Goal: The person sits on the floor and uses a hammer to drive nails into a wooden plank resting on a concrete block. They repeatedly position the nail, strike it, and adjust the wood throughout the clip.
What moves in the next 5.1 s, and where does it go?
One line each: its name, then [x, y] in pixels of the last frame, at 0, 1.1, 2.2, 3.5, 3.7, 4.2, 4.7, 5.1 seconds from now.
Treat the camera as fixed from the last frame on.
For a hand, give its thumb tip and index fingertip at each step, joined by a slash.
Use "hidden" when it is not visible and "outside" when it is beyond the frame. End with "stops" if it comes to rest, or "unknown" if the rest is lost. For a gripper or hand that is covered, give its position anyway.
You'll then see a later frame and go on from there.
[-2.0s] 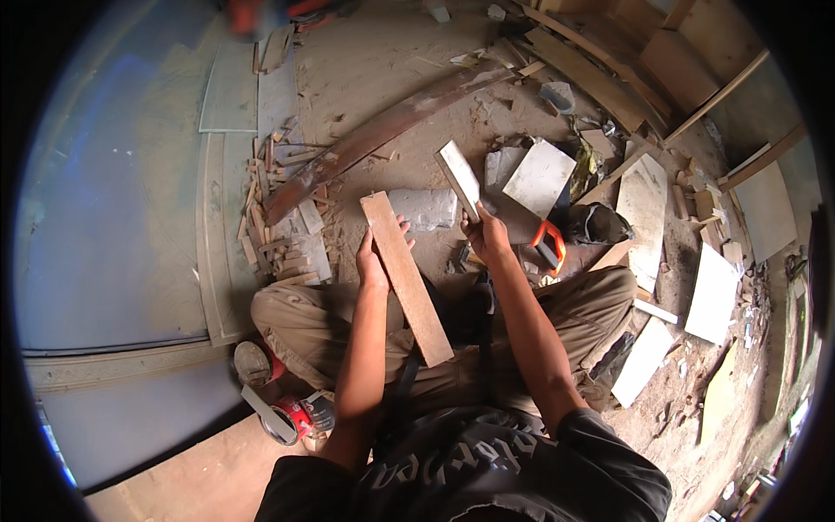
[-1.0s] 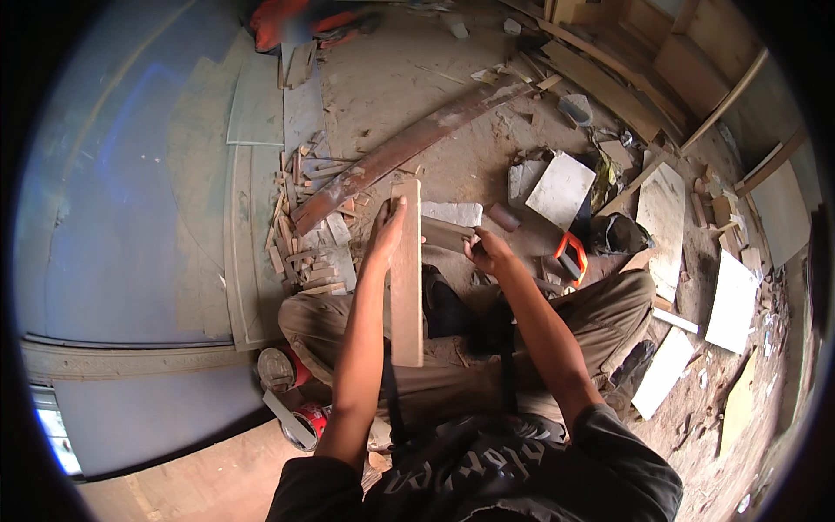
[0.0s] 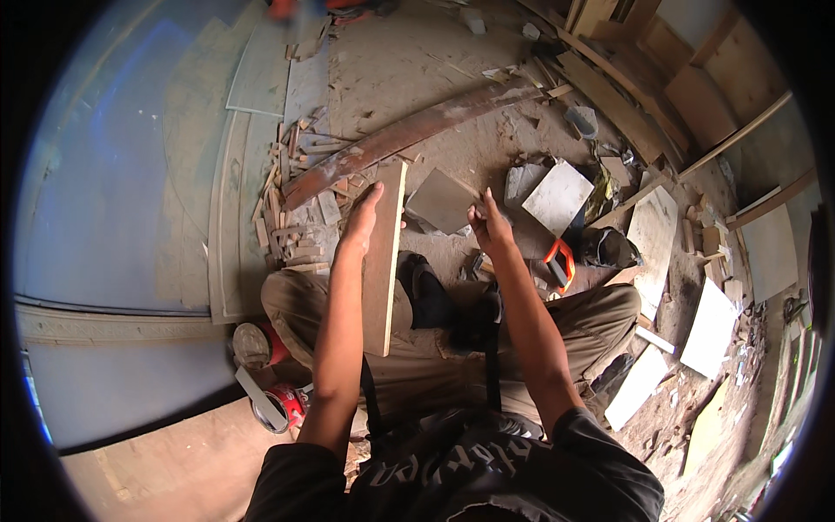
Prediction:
long brown wooden plank: [382, 256] [378, 262] [371, 257] [447, 261] [443, 258] [454, 259] [522, 266] [512, 263]
short white-faced board: [441, 201] [442, 190] [430, 166] [425, 198] [420, 194] [428, 195] [432, 200] [424, 204]
left hand: [379, 183]/[392, 192] [369, 192]/[380, 197] [346, 192]/[365, 197] [447, 218]/[427, 212] [450, 216]/[428, 208] [425, 200]/[415, 180] [444, 208]/[433, 193] [444, 208]/[425, 190]
right hand: [486, 192]/[476, 200] [480, 217]/[474, 227] [482, 202]/[471, 207] [479, 207]/[462, 219] [476, 203]/[461, 219] [458, 214]/[453, 219] [545, 209]/[536, 214] [499, 212]/[509, 201]

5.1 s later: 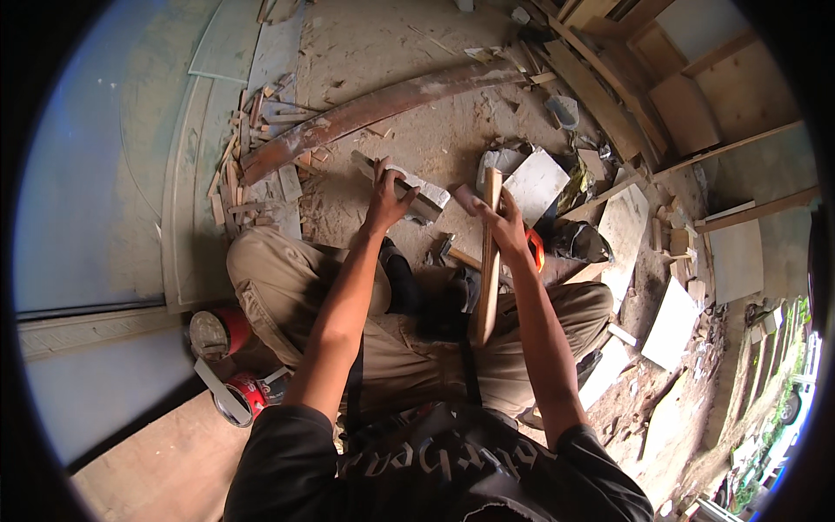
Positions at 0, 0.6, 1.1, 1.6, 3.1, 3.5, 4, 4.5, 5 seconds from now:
long brown wooden plank: [489, 254] [481, 224] [485, 226] [489, 229] [481, 211] [487, 200] stops
short white-faced board: [398, 184] [397, 196] [393, 181] [409, 166] [415, 161] stops
left hand: [419, 190]/[400, 169] [411, 202]/[357, 184] [392, 179]/[385, 173] [412, 186]/[400, 181] [413, 183]/[411, 170] stops
right hand: [481, 200]/[491, 188] [451, 190]/[471, 159] [454, 214]/[476, 176] [451, 229]/[459, 190] [433, 216]/[433, 181] [445, 212]/[437, 180] stops

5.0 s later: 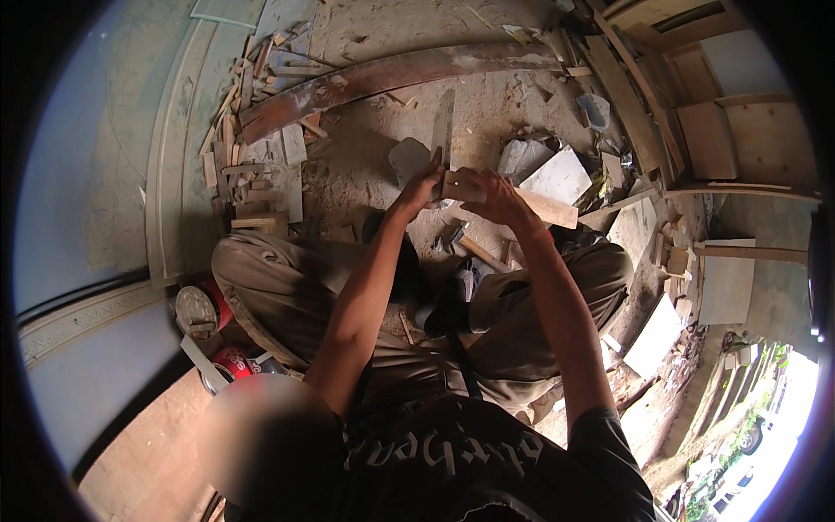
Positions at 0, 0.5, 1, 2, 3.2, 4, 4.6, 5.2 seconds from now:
left hand: [442, 168]/[438, 151] [441, 164]/[437, 156] [436, 165]/[436, 160] [448, 203]/[447, 170] [445, 204]/[441, 174] [446, 205]/[449, 167] stops

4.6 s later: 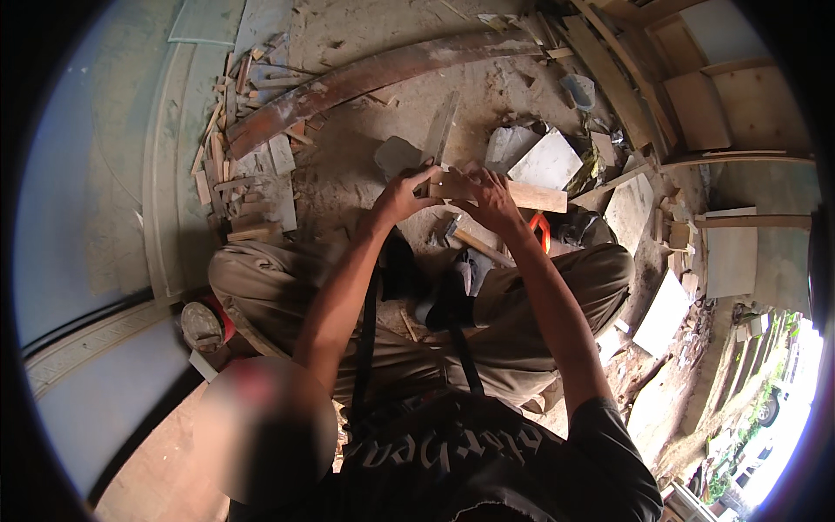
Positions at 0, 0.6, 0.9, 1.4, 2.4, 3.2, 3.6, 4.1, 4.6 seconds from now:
long brown wooden plank: [502, 192] [503, 195] [503, 193] [502, 191] [493, 131] [482, 111] stops
short white-faced board: [436, 140] [430, 139] [429, 137] [428, 134] [402, 149] stops
left hand: [438, 202]/[437, 167] [436, 199]/[434, 163] [435, 199]/[434, 164] [447, 151]/[445, 156] [418, 173]/[429, 166] [433, 176]/[422, 161] [440, 164]/[429, 158] [444, 165]/[433, 157] [445, 145]/[437, 150]
right hand: [455, 205]/[456, 172] [456, 202]/[456, 173] [456, 202]/[459, 172] [453, 205]/[459, 177] [468, 169]/[444, 156] [469, 156]/[439, 148] [468, 156]/[439, 150] [463, 161]/[465, 158] [457, 161]/[459, 158]

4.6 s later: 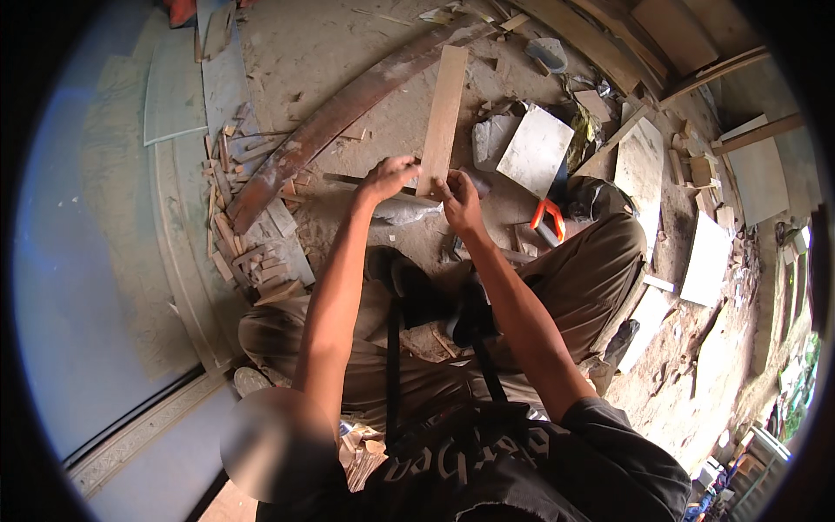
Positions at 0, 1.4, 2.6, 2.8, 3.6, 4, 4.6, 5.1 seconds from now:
long brown wooden plank: [442, 120] [426, 127] [425, 128] [424, 123] [429, 121] [432, 120] stops
left hand: [420, 167]/[417, 173] [424, 159]/[408, 170] [424, 158]/[407, 171] [423, 155]/[406, 171] [424, 152]/[407, 171] [428, 152]/[410, 171] [435, 159]/[410, 172] [439, 161]/[414, 171]
right hand: [436, 179]/[440, 174] [435, 207]/[435, 195] [431, 180]/[432, 183] stops

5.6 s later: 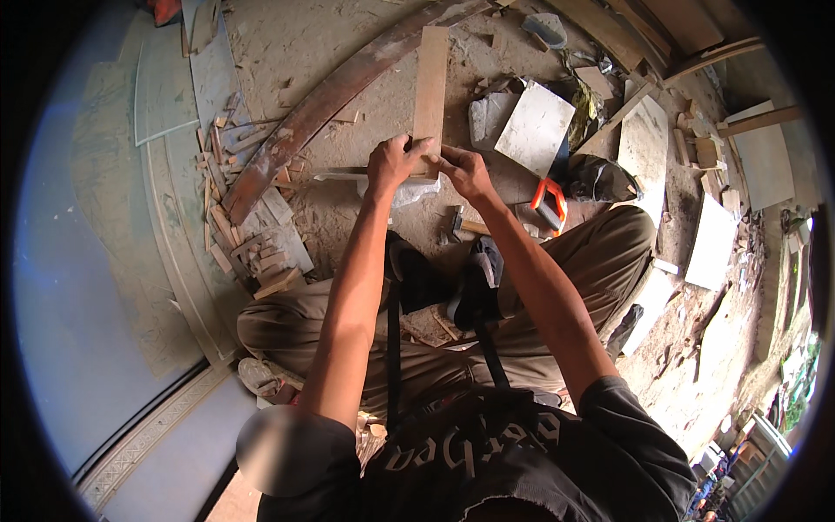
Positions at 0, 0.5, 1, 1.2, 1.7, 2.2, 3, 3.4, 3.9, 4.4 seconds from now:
long brown wooden plank: [429, 100] [429, 101] [432, 103] [432, 102] [436, 98] [438, 97] [447, 103] [442, 102] [445, 106] [441, 99]
claw hammer with wooden handle: [483, 230] [483, 230] [481, 223] [475, 215] [435, 206] [442, 212] [434, 217] [430, 214] [449, 203] [441, 210]
left hand: [433, 142]/[404, 152] [434, 141]/[404, 152] [435, 141]/[407, 149] [435, 142]/[409, 150] [438, 142]/[416, 150] [440, 143]/[417, 146] [442, 146]/[419, 148] [438, 142]/[420, 146] [415, 138]/[409, 136] [411, 120]/[414, 134]
right hand: [433, 157]/[431, 155] [479, 217]/[479, 203] [490, 228]/[490, 224] [489, 228]/[493, 221] [463, 219]/[468, 211] [468, 225]/[474, 220] [470, 231]/[476, 230] [465, 230]/[471, 231] [460, 219]/[472, 218] [460, 219]/[474, 217]

